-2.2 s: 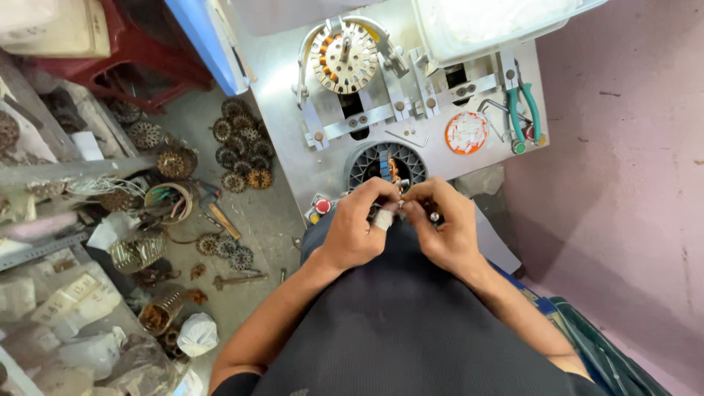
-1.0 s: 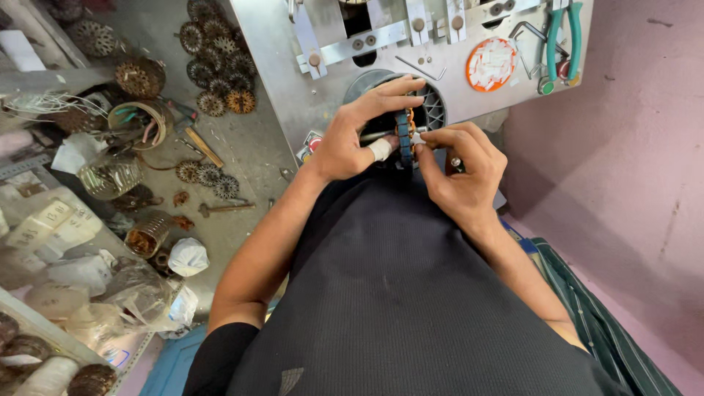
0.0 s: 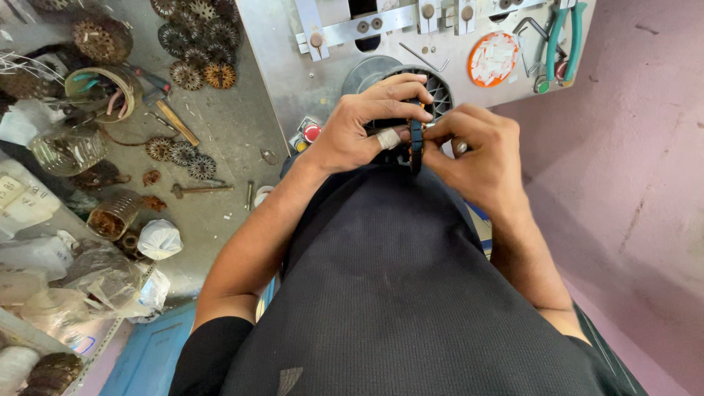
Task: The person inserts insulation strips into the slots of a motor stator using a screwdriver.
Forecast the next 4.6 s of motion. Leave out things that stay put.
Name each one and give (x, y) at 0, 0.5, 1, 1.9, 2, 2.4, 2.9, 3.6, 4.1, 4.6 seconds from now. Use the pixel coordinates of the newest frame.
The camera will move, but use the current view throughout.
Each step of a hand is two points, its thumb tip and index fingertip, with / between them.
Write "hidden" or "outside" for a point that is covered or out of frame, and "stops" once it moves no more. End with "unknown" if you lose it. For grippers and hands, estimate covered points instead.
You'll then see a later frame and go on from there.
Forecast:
blue stator with copper windings: (417, 140) (414, 143) (411, 141) (411, 142) (410, 146) (415, 142) (429, 151) (438, 142) (438, 146) (440, 151)
green-handled screwdriver: (461, 146) (480, 115) (467, 117) (464, 117) (460, 121) (456, 125) (518, 122) (483, 158) (458, 165) (487, 128)
left hand: (404, 137)/(426, 114) (403, 145)/(425, 111) (399, 139)/(424, 104) (395, 138)/(422, 104) (397, 138)/(423, 105) (403, 138)/(420, 98) (425, 174)/(445, 85) (399, 137)/(436, 91) (406, 139)/(432, 108) (398, 130)/(435, 106)
right hand: (431, 143)/(433, 134) (431, 136)/(435, 125) (427, 138)/(436, 123) (425, 132)/(433, 126) (423, 135)/(431, 129) (425, 136)/(434, 116) (531, 116)/(542, 103) (454, 152)/(522, 143) (441, 148)/(468, 171) (457, 129)/(504, 123)

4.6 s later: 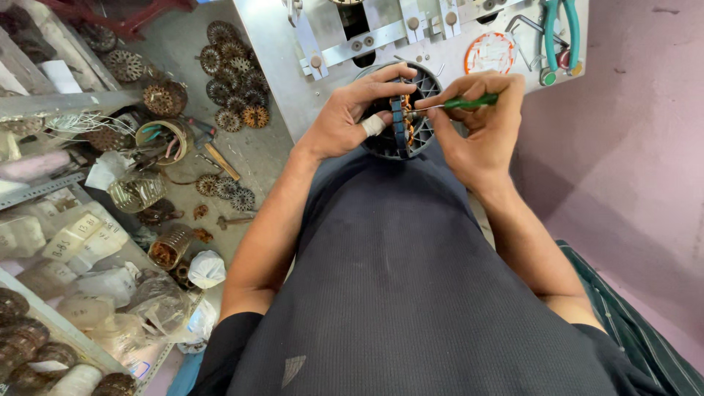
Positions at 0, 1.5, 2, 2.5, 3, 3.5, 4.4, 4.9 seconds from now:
blue stator with copper windings: (401, 123) (410, 111) (412, 91) stops
green-handled screwdriver: (460, 103) hidden (536, 60) (520, 63) (516, 47) (532, 51) (535, 55) (501, 135)
white insulation strip: hidden hidden hidden hidden hidden hidden (513, 52) (452, 122)
left hand: (386, 122)/(411, 93) (389, 107)/(410, 69) (427, 103)/(443, 83) (431, 118)/(445, 102) (425, 120)/(438, 101) (444, 118)/(460, 101) (444, 128)/(456, 111) (441, 135)/(446, 113)
right hand: (433, 109)/(474, 96) (495, 61)/(502, 55) (513, 56)/(518, 49) (509, 58)/(511, 49) (503, 52)/(510, 43) (517, 52)/(522, 45) (509, 55)/(518, 42) (456, 122)/(472, 112)

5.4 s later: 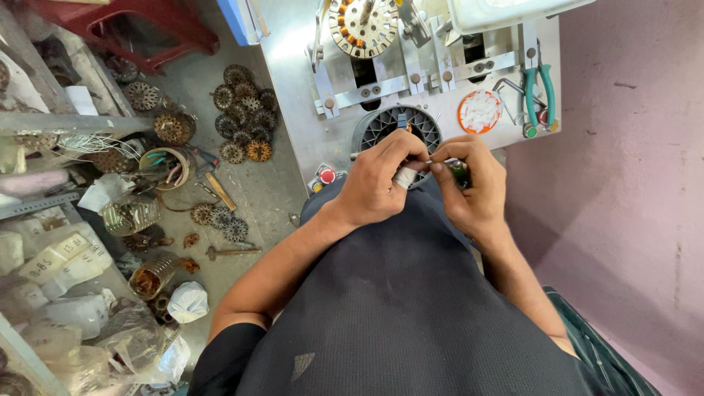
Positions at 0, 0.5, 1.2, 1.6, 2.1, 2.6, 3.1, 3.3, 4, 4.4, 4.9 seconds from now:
blue stator with copper windings: (404, 124) (404, 124) (409, 153) (411, 161) (408, 163) (405, 164) (401, 154) (400, 155) (409, 157) stops
green-handled screwdriver: (461, 172) (463, 173) (452, 174) (445, 176) (440, 159) (452, 143) (438, 145) (458, 137) (444, 176) (436, 179) (453, 144)
left hand: (417, 162)/(420, 156) (413, 167)/(416, 157) (394, 160)/(412, 121) (403, 167)/(418, 142) (397, 160)/(417, 142) (401, 166)/(418, 136) (397, 161)/(408, 129) (400, 168)/(406, 114) (393, 163)/(415, 123) (394, 163)/(412, 131) (391, 158)/(413, 131)
right hand: (434, 161)/(441, 154) (431, 167)/(436, 157) (426, 161)/(431, 153) (423, 161)/(428, 158) (420, 165)/(421, 154) (421, 162)/(427, 152) (416, 158)/(421, 143) (442, 143)/(453, 119) (431, 172)/(458, 182) (422, 166)/(443, 190) (437, 145)/(469, 146)

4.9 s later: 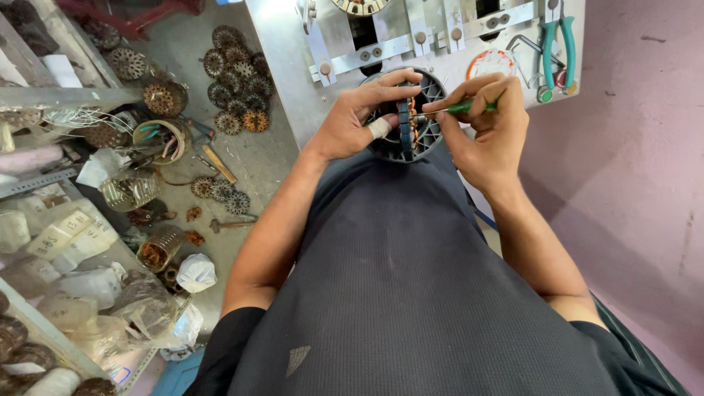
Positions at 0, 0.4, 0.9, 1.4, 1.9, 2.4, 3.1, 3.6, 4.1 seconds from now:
blue stator with copper windings: (407, 125) (408, 127) (411, 118) (414, 121) (419, 112) (425, 102) stops
green-handled screwdriver: (460, 107) (447, 95) (534, 77) (518, 75) (508, 74) (489, 76) (492, 127) (479, 144) (456, 147)
white insulation strip: hidden hidden hidden hidden hidden hidden (456, 107) (432, 127) (420, 134)
left hand: (391, 126)/(415, 94) (389, 123)/(413, 94) (391, 120)/(415, 89) (391, 117)/(408, 94) (392, 111)/(406, 81) (440, 107)/(450, 89) (446, 111)/(447, 96) (425, 127)/(425, 120) (402, 140)/(416, 132)
right hand: (442, 109)/(478, 108) (436, 105)/(460, 97) (523, 58)/(530, 56) (484, 79)/(490, 70) (490, 68)/(498, 65) (476, 65)/(480, 66) (465, 110)/(474, 108) (438, 132)/(449, 123) (425, 134)/(429, 125)

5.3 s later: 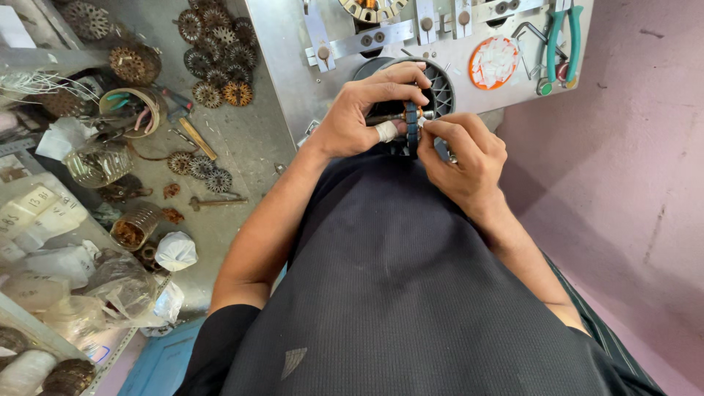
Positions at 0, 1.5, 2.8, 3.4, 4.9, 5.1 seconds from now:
blue stator with copper windings: (414, 126) (405, 131) (428, 139) (429, 132) (458, 115) (457, 115)
green-handled screwdriver: (445, 152) (452, 122) (464, 142) (487, 107) (465, 82) (457, 71)
left hand: (402, 131)/(422, 103) (401, 131)/(414, 98) (406, 128)/(424, 101) (402, 117)/(425, 96) (409, 118)/(427, 99) (409, 116)/(429, 94)
right hand: (425, 126)/(430, 124) (420, 132)/(427, 116) (447, 139)/(482, 147) (458, 112)/(505, 81) (459, 85)/(463, 76) (456, 74)/(460, 72)

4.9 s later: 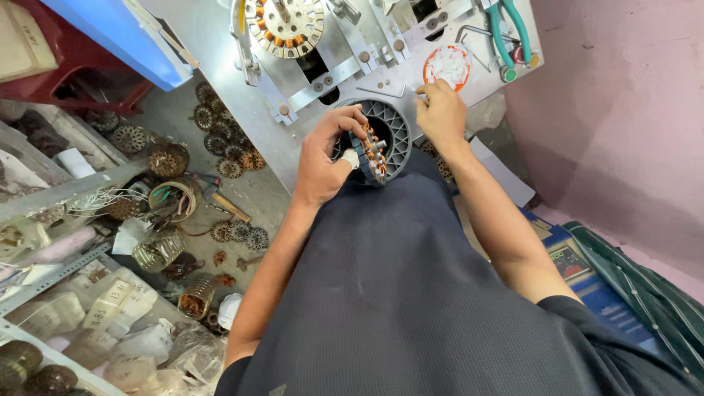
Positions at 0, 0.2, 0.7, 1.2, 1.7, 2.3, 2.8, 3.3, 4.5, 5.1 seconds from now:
blue stator with copper windings: (368, 151) (365, 152) (324, 175) (324, 175) (335, 179) (347, 176) (343, 179) (336, 184) (346, 173) (356, 171)
green-handled screwdriver: (424, 98) (416, 89) (437, 107) (409, 177) (413, 167) (397, 174) (388, 157) (400, 137) (422, 162) (393, 181)
white insulation strip: hidden hidden (408, 104) (371, 177) (379, 159) (367, 159) hidden hidden hidden hidden
left hand: (351, 156)/(358, 137) (349, 154)/(358, 133) (375, 151)/(372, 125) (357, 181)/(358, 177) (348, 174)/(342, 149) (356, 169)/(360, 145) (352, 165)/(361, 143) (355, 173)/(358, 142) (386, 186)/(353, 125) (358, 162)/(367, 134)
right hand: (418, 102)/(420, 93) (416, 92)/(419, 88) (415, 103)/(414, 98) (379, 173)/(380, 168) (386, 158)/(386, 148) (374, 161)/(373, 157) (375, 164)/(372, 155) (377, 162)/(375, 151) (403, 162)/(437, 144) (385, 171)/(403, 186)

